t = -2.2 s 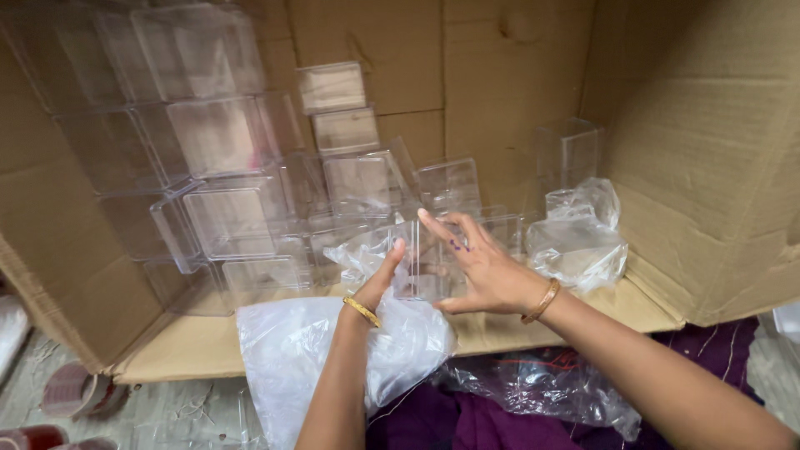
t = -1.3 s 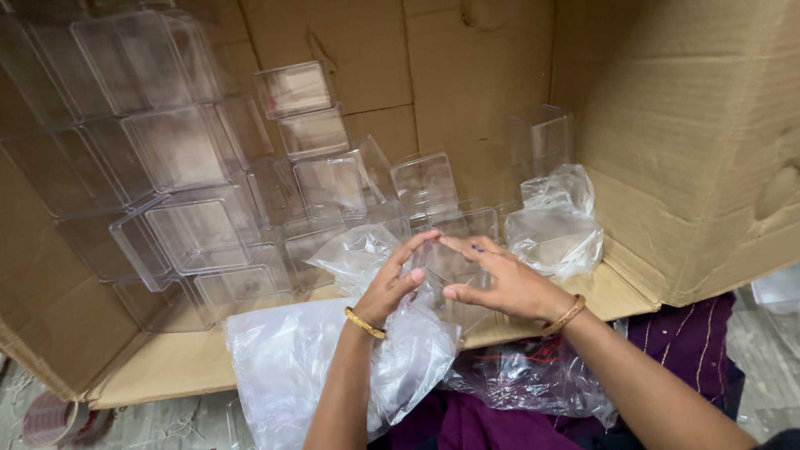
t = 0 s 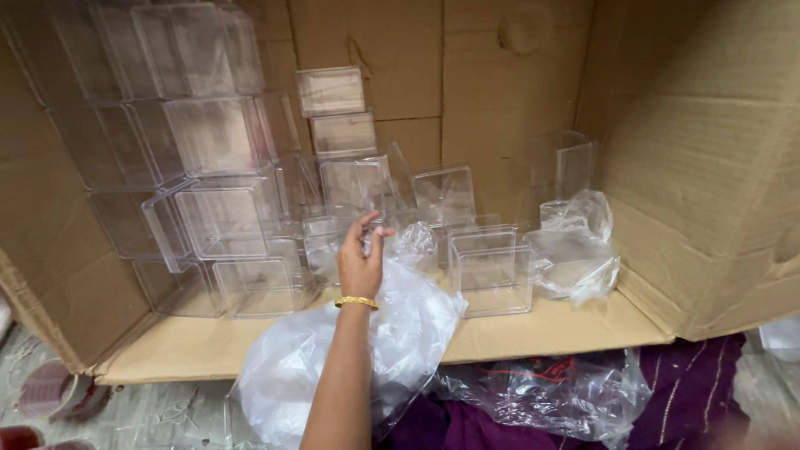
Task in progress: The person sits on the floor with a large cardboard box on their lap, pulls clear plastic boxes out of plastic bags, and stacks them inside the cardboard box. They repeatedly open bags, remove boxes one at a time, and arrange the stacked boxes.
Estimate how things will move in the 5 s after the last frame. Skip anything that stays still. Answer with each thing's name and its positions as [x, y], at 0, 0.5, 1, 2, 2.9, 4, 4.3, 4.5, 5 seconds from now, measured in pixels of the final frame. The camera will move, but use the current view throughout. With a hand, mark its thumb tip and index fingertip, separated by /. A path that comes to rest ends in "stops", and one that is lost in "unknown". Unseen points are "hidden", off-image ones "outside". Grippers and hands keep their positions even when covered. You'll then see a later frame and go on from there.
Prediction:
bundle of translucent plastic bags: [344, 356] [323, 357] [318, 332] [341, 331] [325, 316] [328, 336] [334, 338] stops
clear plastic box: hidden hidden [399, 236] [399, 236] [408, 198] [403, 201] [411, 225] [415, 228] [422, 223]
clear plastic lid: hidden hidden hidden hidden hidden [511, 130] [439, 222] [437, 224] [446, 211]
clear plastic box: [481, 244] [481, 244] [481, 244] [485, 251] [461, 237] [477, 219] stops
left hand: [379, 231]/[375, 214] [401, 254]/[408, 240] [416, 250]/[426, 225] [430, 260]/[439, 234] [404, 222]/[383, 187] [368, 231]/[369, 217] [359, 233]/[394, 231] [384, 236]/[409, 218] [382, 224]/[414, 213]

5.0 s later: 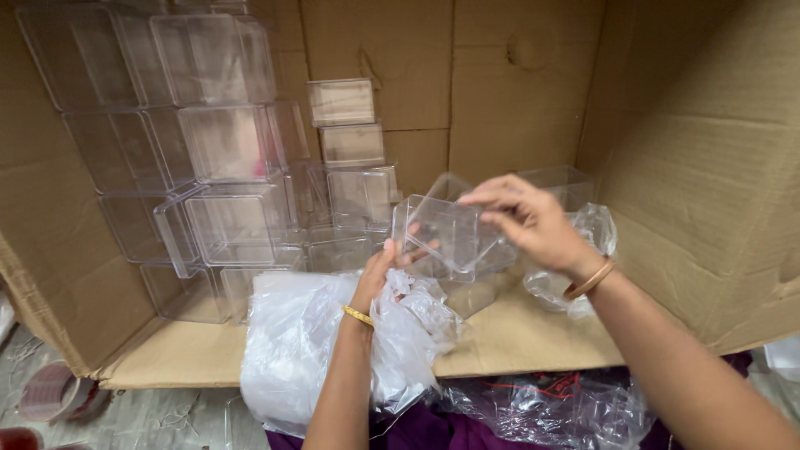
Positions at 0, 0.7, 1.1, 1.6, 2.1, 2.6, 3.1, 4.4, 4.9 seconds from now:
bundle of translucent plastic bags: [340, 347] [340, 345] [341, 346] [340, 351] [340, 349] [322, 362] [276, 387] [296, 339] [291, 338]
clear plastic box: [428, 233] [424, 234] [431, 238] [429, 239] [428, 242] [422, 240] [356, 259] [348, 226] [348, 226]
clear plastic lid: [452, 222] [455, 226] [451, 238] [447, 235] [447, 241] [434, 241] [368, 256] hidden hidden
clear plastic lid: hidden hidden hidden hidden hidden hidden hidden [477, 159] [387, 226]
left hand: [388, 234]/[420, 223] [383, 234]/[411, 222] [389, 236]/[416, 221] [387, 237]/[414, 222] [391, 240]/[413, 223] [382, 241]/[394, 250] [352, 294]/[328, 278] [371, 237]/[362, 219] [363, 258]/[344, 211]
right hand: [483, 221]/[464, 201] [455, 282]/[455, 173] [455, 293]/[446, 187] [449, 292]/[449, 183] [453, 292]/[441, 191] [428, 292]/[419, 189] [382, 303]/[363, 227] [500, 150]/[495, 125] [421, 208]/[409, 182]

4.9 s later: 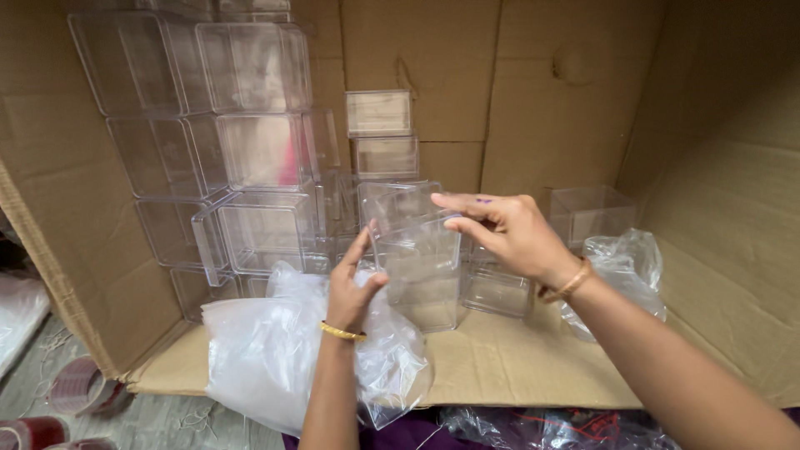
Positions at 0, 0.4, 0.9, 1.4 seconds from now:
bundle of translucent plastic bags: [312, 352] [307, 359] [314, 360] [345, 367]
clear plastic lid: [416, 244] [450, 244] [447, 285] [441, 264]
left hand: [390, 275]/[371, 223] [374, 265]/[375, 276] [356, 243]/[366, 246] [397, 304]/[400, 277]
right hand: [454, 228]/[442, 200] [504, 262]/[487, 237] [488, 301]/[483, 265] [437, 309]/[435, 305]

